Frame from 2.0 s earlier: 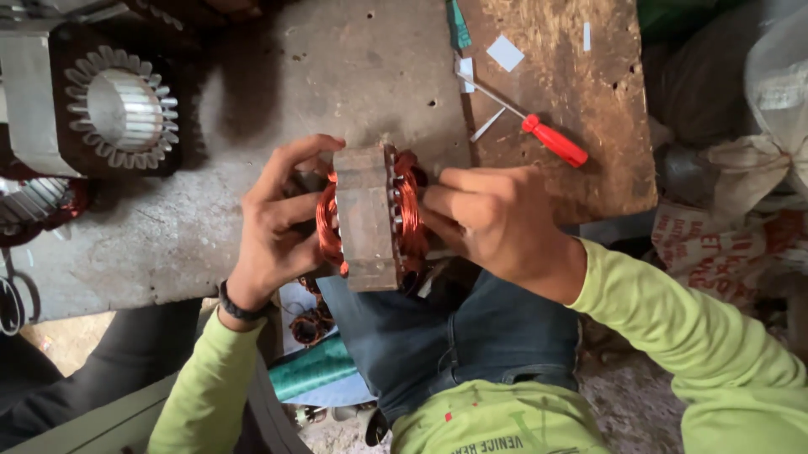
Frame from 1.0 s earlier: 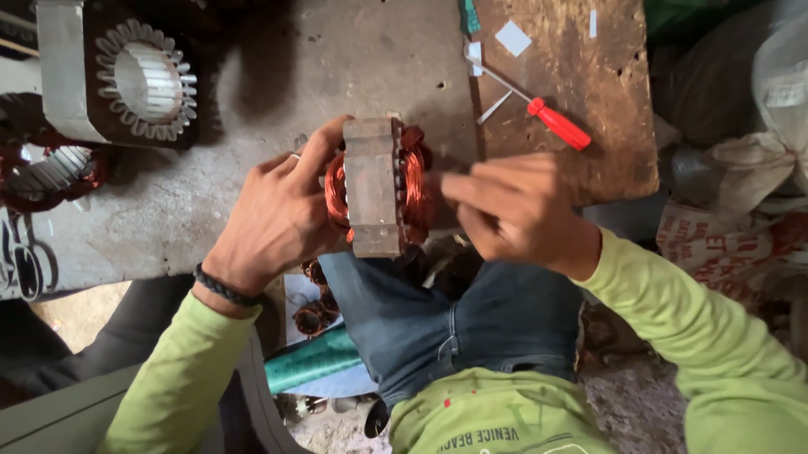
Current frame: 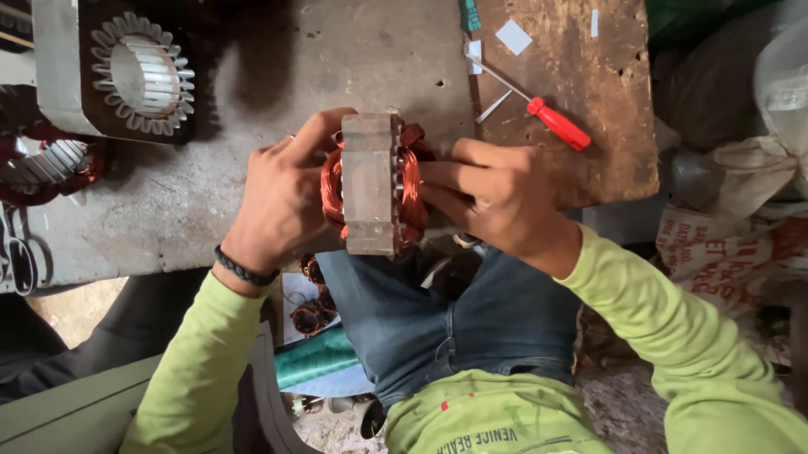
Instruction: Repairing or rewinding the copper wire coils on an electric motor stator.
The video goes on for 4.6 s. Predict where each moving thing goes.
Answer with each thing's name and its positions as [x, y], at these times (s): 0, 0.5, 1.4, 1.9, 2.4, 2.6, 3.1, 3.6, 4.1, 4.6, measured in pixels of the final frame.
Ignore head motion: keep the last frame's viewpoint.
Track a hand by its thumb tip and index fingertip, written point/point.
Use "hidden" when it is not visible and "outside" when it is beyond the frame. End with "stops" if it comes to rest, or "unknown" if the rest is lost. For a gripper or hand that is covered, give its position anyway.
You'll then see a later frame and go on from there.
red-handled screwdriver: [535, 106] [535, 106] [535, 106] [566, 170] [473, 194] [443, 202] [465, 224] [443, 217] [462, 213] hidden
left hand: [357, 201]/[363, 164] [365, 190]/[357, 158] [356, 241]/[366, 167] [321, 188]/[349, 146] [354, 187]/[362, 150] [358, 187]/[362, 146] [355, 187]/[362, 149] [356, 183]/[357, 147] [356, 181]/[360, 141] [351, 188]/[356, 151]
right hand: [421, 194]/[414, 171] [424, 194]/[420, 172] [463, 167]/[448, 144] [551, 166]/[547, 136] [441, 219]/[430, 217] [455, 224]/[430, 212] [468, 234]/[434, 208] [449, 233]/[431, 219] [471, 235]/[442, 204] [493, 241]/[473, 206]

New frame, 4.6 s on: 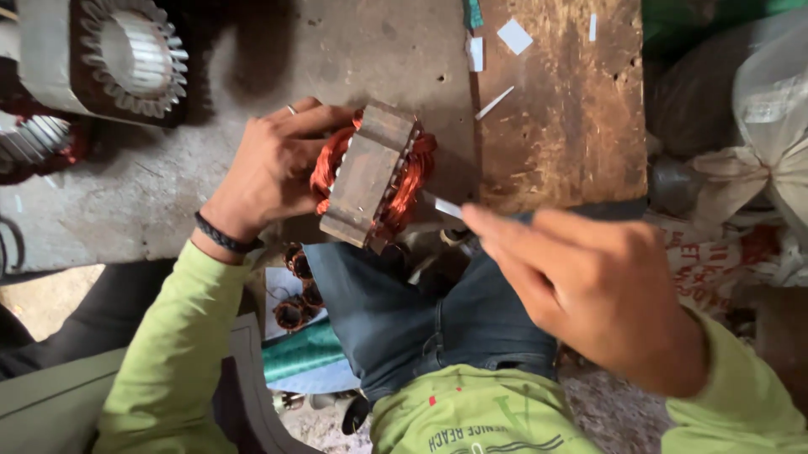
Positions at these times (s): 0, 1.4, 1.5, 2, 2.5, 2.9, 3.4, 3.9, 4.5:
red-handled screwdriver: hidden [464, 222] [451, 222] [459, 217] [487, 150] stops
left hand: [342, 186]/[349, 150] [342, 198]/[350, 152] [345, 195]/[352, 152] [334, 184]/[351, 144] [310, 221]/[317, 188] [384, 230]/[351, 150] [378, 236]/[343, 164] [375, 233]/[342, 162] [379, 229]/[344, 162]
right hand: [482, 245]/[463, 209] [456, 233]/[428, 206] [444, 233]/[417, 209] [473, 232]/[432, 195] [444, 188]/[448, 172] [412, 190]/[414, 185] [412, 193]/[410, 181] [413, 196]/[428, 201] [435, 204]/[423, 190]

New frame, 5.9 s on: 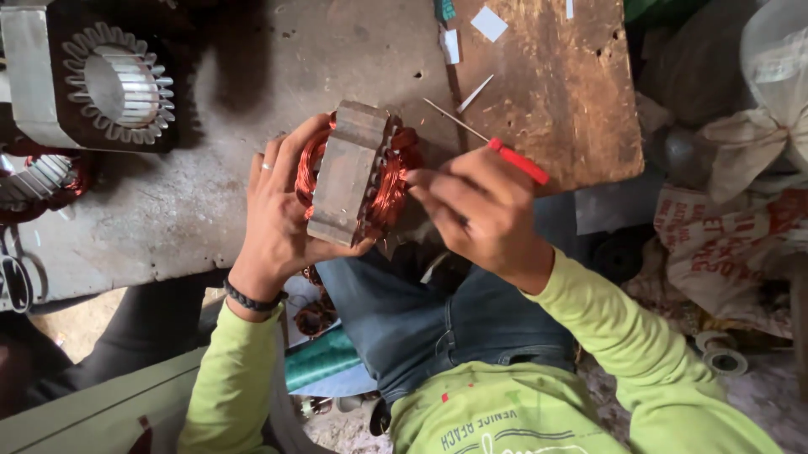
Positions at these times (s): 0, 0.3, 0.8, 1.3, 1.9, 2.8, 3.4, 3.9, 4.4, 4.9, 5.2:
red-handled screwdriver: [495, 145] [495, 145] [495, 145] [476, 126] [445, 192] [465, 203] [506, 126] stops
left hand: [371, 232]/[336, 148] [373, 235]/[337, 146] [375, 244]/[343, 165] [369, 246]/[348, 153] [371, 237]/[323, 101] [372, 247]/[341, 131] [370, 240]/[340, 137] [375, 242]/[348, 143] [375, 237]/[345, 140] [375, 236]/[344, 145] [375, 237]/[348, 154]
right hand: [419, 184]/[423, 157] [403, 183]/[402, 170] [426, 203]/[417, 189] [478, 148]/[472, 114] [444, 213]/[416, 174] [458, 219]/[426, 180] [428, 185]/[411, 168] [439, 202]/[421, 186] [449, 213]/[443, 181] [436, 175]/[439, 161] [412, 180]/[412, 167]

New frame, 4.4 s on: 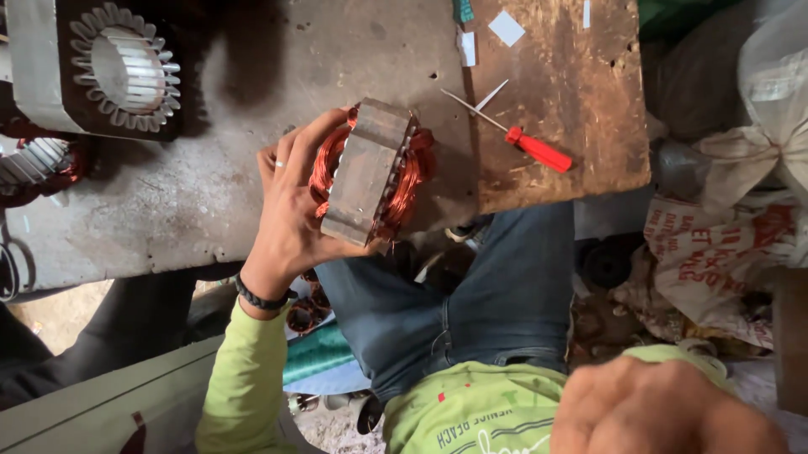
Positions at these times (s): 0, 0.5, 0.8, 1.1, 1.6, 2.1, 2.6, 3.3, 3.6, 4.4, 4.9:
copper-wound motor stator: [369, 173] [373, 175] [372, 174] [372, 177] [369, 179] [373, 180] [379, 186] [366, 166] [371, 171] [363, 170] [355, 166]
left hand: [383, 246]/[359, 150] [383, 246]/[357, 154] [383, 246]/[361, 164] [382, 250]/[356, 152] [380, 253]/[351, 143] [382, 260]/[353, 134] [410, 254]/[278, 155] [365, 180]/[304, 120] [371, 190]/[323, 128] [361, 180]/[324, 129] [356, 176]/[316, 125]
right hand: [464, 228]/[460, 198] [452, 191]/[458, 178] [426, 194]/[427, 181] [421, 193]/[423, 183] [423, 194]/[421, 181] [420, 198]/[421, 188] [425, 207]/[423, 195] [422, 199]/[417, 183] [429, 213]/[411, 191] [439, 216]/[400, 194] [429, 223]/[394, 197]

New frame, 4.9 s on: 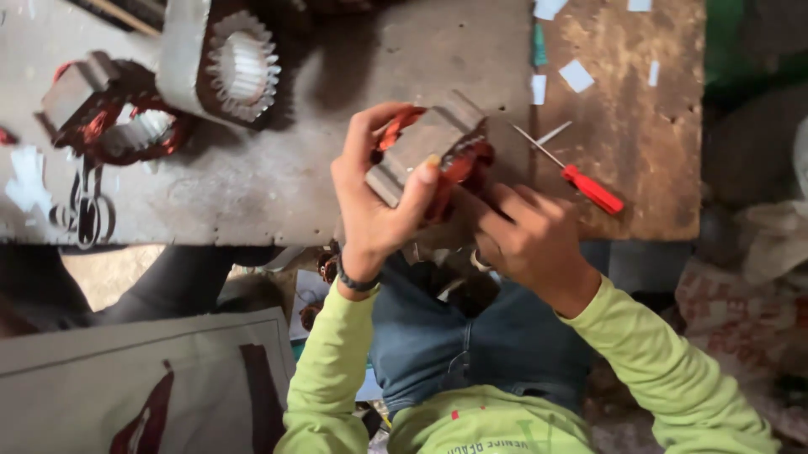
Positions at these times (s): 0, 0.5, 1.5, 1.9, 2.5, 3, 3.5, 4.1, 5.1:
copper-wound motor stator: [429, 156] [430, 169] [414, 133] [442, 149] [440, 153] [449, 155] [445, 184] [387, 172] [393, 162]
left hand: [434, 161]/[406, 114] [456, 144]/[408, 71] [422, 74]/[419, 75] [452, 142]/[423, 96] [457, 146]/[434, 101] [469, 154]/[441, 105] [479, 199]/[463, 101] [382, 132]/[378, 108] [354, 109]/[373, 94]
right hand: [480, 223]/[456, 192] [477, 231]/[466, 211] [449, 183]/[428, 179] [461, 208]/[447, 197] [469, 209]/[435, 201] [485, 203]/[456, 205] [531, 167]/[520, 140] [423, 291]/[402, 273] [431, 215]/[403, 204]

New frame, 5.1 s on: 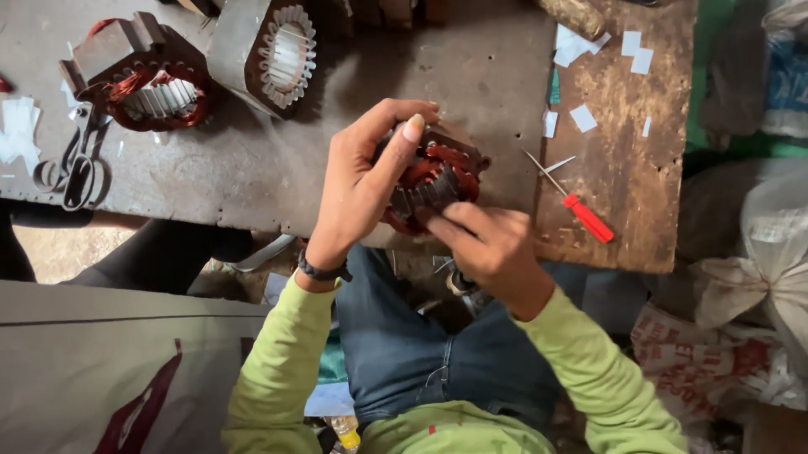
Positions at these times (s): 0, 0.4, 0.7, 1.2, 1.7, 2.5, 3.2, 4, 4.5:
copper-wound motor stator: [432, 177] [426, 181] [426, 181] [439, 186] [447, 183] [477, 202] [465, 176] [448, 222] [496, 166]
left hand: [416, 123]/[429, 113] [411, 131]/[421, 117] [415, 134]/[421, 121] [428, 153]/[433, 139] [449, 187]/[449, 159] [482, 277]/[438, 211] [492, 277]/[441, 199] [376, 218]/[360, 176] [518, 182]/[447, 51]
right hand: [452, 231]/[430, 218] [450, 227]/[426, 215] [453, 228]/[442, 227] [480, 233]/[463, 225] [533, 206]/[528, 146] [487, 241]/[482, 206] [469, 246]/[480, 175] [468, 288]/[474, 250] [661, 261]/[695, 248]

